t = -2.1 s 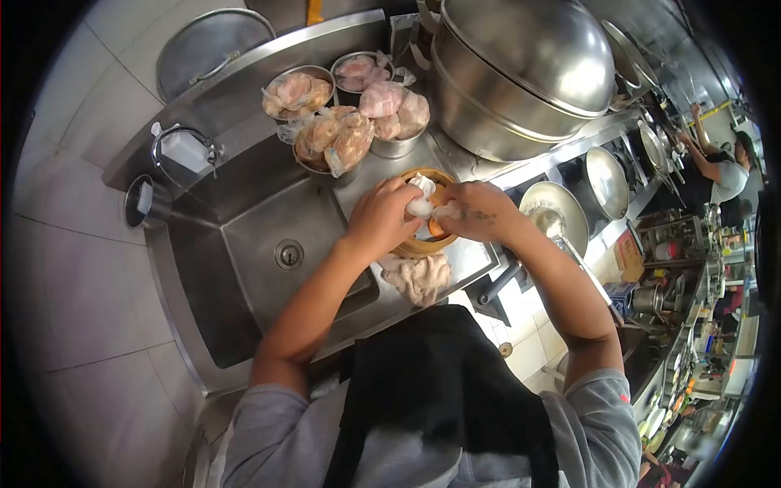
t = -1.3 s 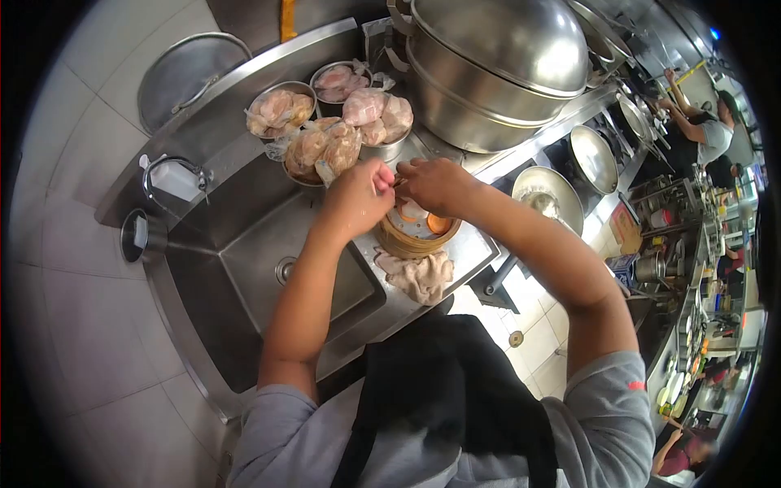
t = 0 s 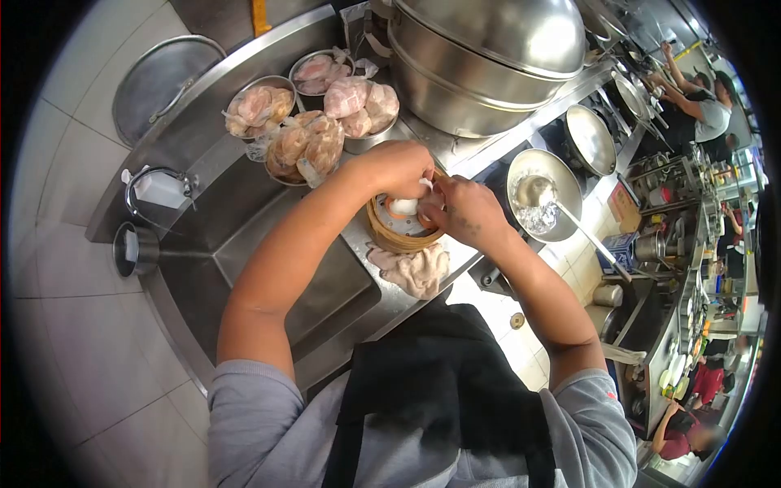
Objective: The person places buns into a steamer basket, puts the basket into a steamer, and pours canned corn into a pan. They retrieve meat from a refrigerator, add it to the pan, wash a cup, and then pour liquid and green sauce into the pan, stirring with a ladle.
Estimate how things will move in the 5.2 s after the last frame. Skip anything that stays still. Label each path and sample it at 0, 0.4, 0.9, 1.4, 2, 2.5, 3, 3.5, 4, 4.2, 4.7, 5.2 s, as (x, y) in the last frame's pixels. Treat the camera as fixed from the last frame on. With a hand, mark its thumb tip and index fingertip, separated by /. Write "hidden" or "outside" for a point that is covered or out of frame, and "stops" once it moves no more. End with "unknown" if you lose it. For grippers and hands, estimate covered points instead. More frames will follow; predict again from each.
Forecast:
bamboo steamer basket with carrot slices and buns: (406, 211) (406, 211) (413, 203) (462, 184) (629, 154) (554, 21) hidden hidden hidden hidden hidden hidden
domed steel steamer lid: (491, 29) (491, 29) (491, 29) (491, 29) outside outside outside outside outside outside outside outside
white bun: (425, 184) (422, 186) (419, 188) (466, 168) (635, 144) (563, 11) hidden hidden hidden hidden hidden hidden
white bun: (404, 205) (405, 207) (405, 207) (461, 187) (636, 149) (555, 6) hidden hidden hidden hidden hidden hidden
white bun: (431, 204) (430, 208) (432, 210) (481, 196) (643, 174) (572, 29) hidden hidden hidden hidden hidden hidden
left hand: (420, 187)/(420, 177) (416, 197)/(422, 173) (377, 189)/(375, 171) outside outside unknown
right hand: (430, 209)/(441, 187) (431, 224)/(439, 193) (447, 189)/(453, 195) (505, 171)/(509, 177) (656, 158)/(652, 164) (579, 18)/(589, 38) outside/(476, 3) outside outside outside outside outside

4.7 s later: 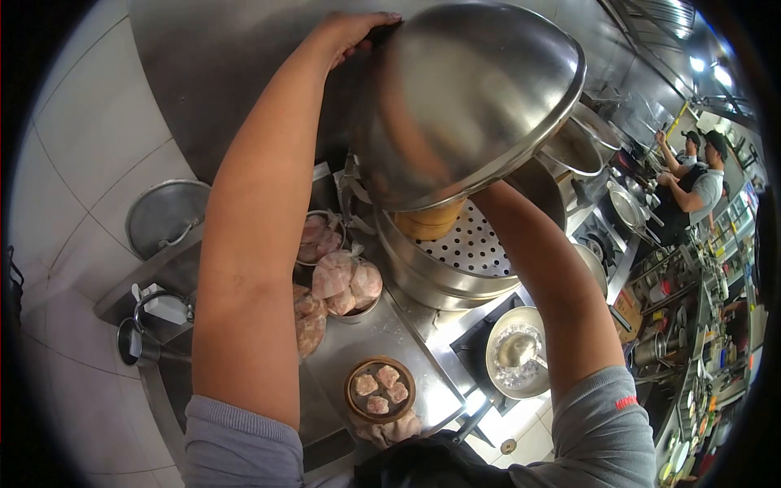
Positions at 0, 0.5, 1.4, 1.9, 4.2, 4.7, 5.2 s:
bamboo steamer basket of pork dumplings: (379, 389) (379, 389) (379, 389) (377, 392) hidden (571, 285) (524, 215)
domed steel steamer lid: (466, 104) (470, 105) (469, 176) (466, 224) hidden (469, 113) (468, 111)
right hand: (438, 166)/(438, 157) (475, 157)/(469, 141) unknown

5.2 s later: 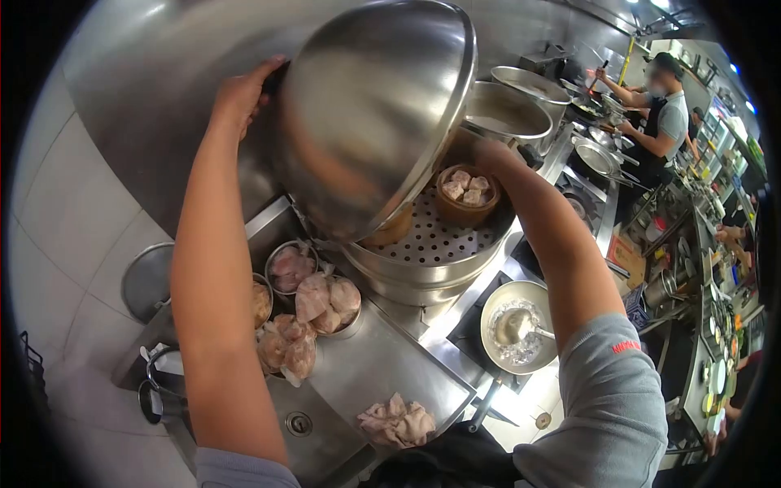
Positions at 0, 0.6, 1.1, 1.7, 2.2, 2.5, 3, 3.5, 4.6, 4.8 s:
bamboo steamer basket of pork dumplings: (466, 195) (449, 195) (449, 195) (449, 195) (449, 195) (449, 195) (449, 195) (449, 195) hidden hidden
bamboo steamer basket of white dumplings: (389, 229) (389, 229) (389, 229) (389, 229) (392, 234) (433, 185) (467, 178) (481, 188) hidden hidden
domed steel steamer lid: (376, 116) (365, 117) (366, 127) (368, 128) (376, 124) (371, 123) (369, 122) (413, 134) (511, 191) (511, 191)
left hand: (283, 54)/(271, 83) (272, 58)/(261, 88) (264, 63)/(256, 90) (258, 64)/(253, 94) (272, 59)/(262, 88) (271, 58)/(265, 81) (276, 57)/(264, 85) (342, 48)/(317, 69) (527, 213)/(494, 193) (519, 319)/(493, 318)
right hand: (475, 160)/(476, 157) (397, 169)/(405, 175) (426, 131)/(429, 138) (426, 164)/(432, 166) (399, 200)/(406, 207) (448, 164)/(455, 172) (483, 169)/(487, 175) (540, 228)/(548, 231) (571, 357)/(565, 362) (569, 329)/(558, 336)

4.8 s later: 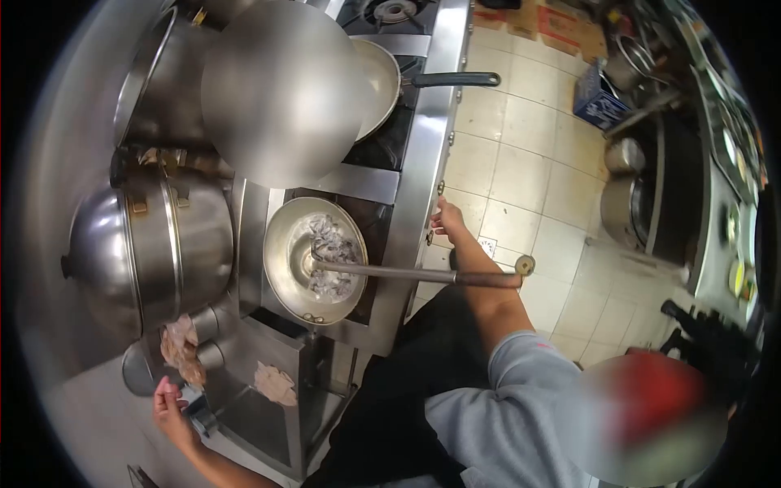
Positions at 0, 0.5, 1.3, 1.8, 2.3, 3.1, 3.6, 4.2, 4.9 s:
green can of corn: hidden hidden hidden (753, 293) (753, 293) (753, 289) hidden outside (328, 97)
stove burner knob: (436, 222) (444, 191) (452, 161) stops
left hand: (160, 383)/(162, 374) (198, 409)/(191, 406) (271, 407)/(260, 401) (317, 443)/(305, 418) (679, 164)/(670, 164) (719, 92)/(714, 92) (742, 146)/(740, 145) (661, 19)/outside (338, 113)/(308, 101)
right hand: (441, 192)/(436, 204) (436, 190)/(441, 176) (573, 253)/(582, 258) (615, 272)/(613, 259) (718, 241)/(712, 246) (752, 280)/(754, 292) unknown

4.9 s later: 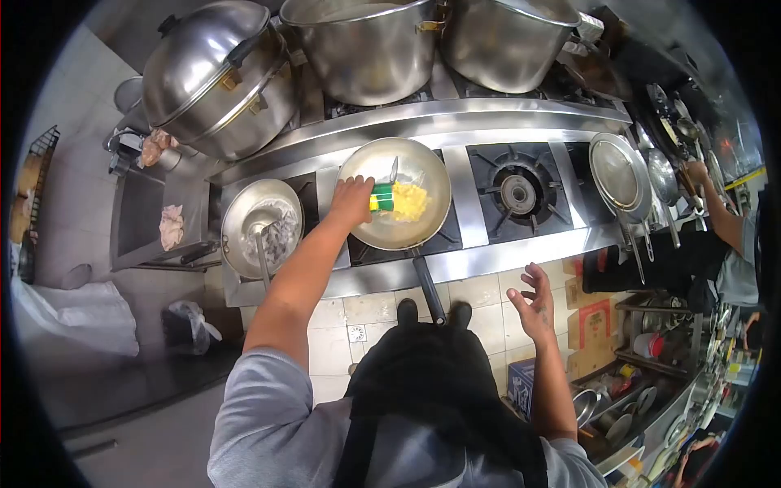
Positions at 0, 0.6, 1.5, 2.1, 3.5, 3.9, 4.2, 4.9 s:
green can of corn: (379, 196) (401, 206) (394, 190) (368, 179) (112, 355) (121, 382) (142, 426) (136, 359)
grey refrigerator door: (140, 439) (140, 439) (140, 439) (140, 439) (140, 439) outside outside outside
left hand: (366, 212)/(370, 181) (405, 166)/(399, 186) (220, 480)/(226, 474) (143, 414)/(137, 411) (223, 456)/(217, 453) outside outside outside
right hand: (510, 290)/(532, 261) (408, 215)/(406, 164) (379, 192)/(406, 166) (376, 182)/(359, 163) (117, 349)/(110, 369) (123, 381)/(118, 391) (137, 427)/(132, 427) (160, 356)/(174, 357)

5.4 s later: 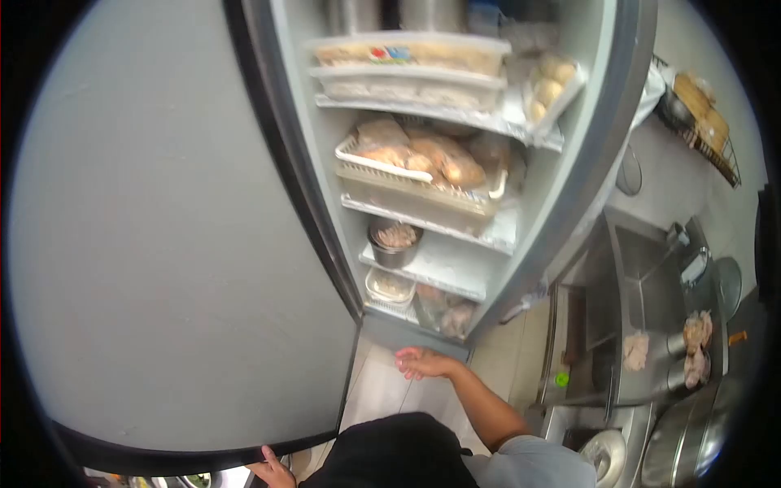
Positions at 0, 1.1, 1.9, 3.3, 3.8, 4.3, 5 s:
grey refrigerator door: (171, 244) (177, 284) (197, 285) (187, 282) (234, 295) (311, 280) (435, 254)
handful of chopped meat: hidden hidden hidden (400, 230) (416, 315) (494, 460) outside
left hand: (262, 444)/(235, 446) (201, 458)/(177, 443) (210, 480)/(198, 450) (211, 475)/(200, 442) (197, 446)/(184, 427) unknown
right hand: (399, 359)/(399, 358) (355, 244)/(360, 241) (396, 228)/(399, 215) (404, 206)/(398, 210) (429, 291)/(420, 297) unknown

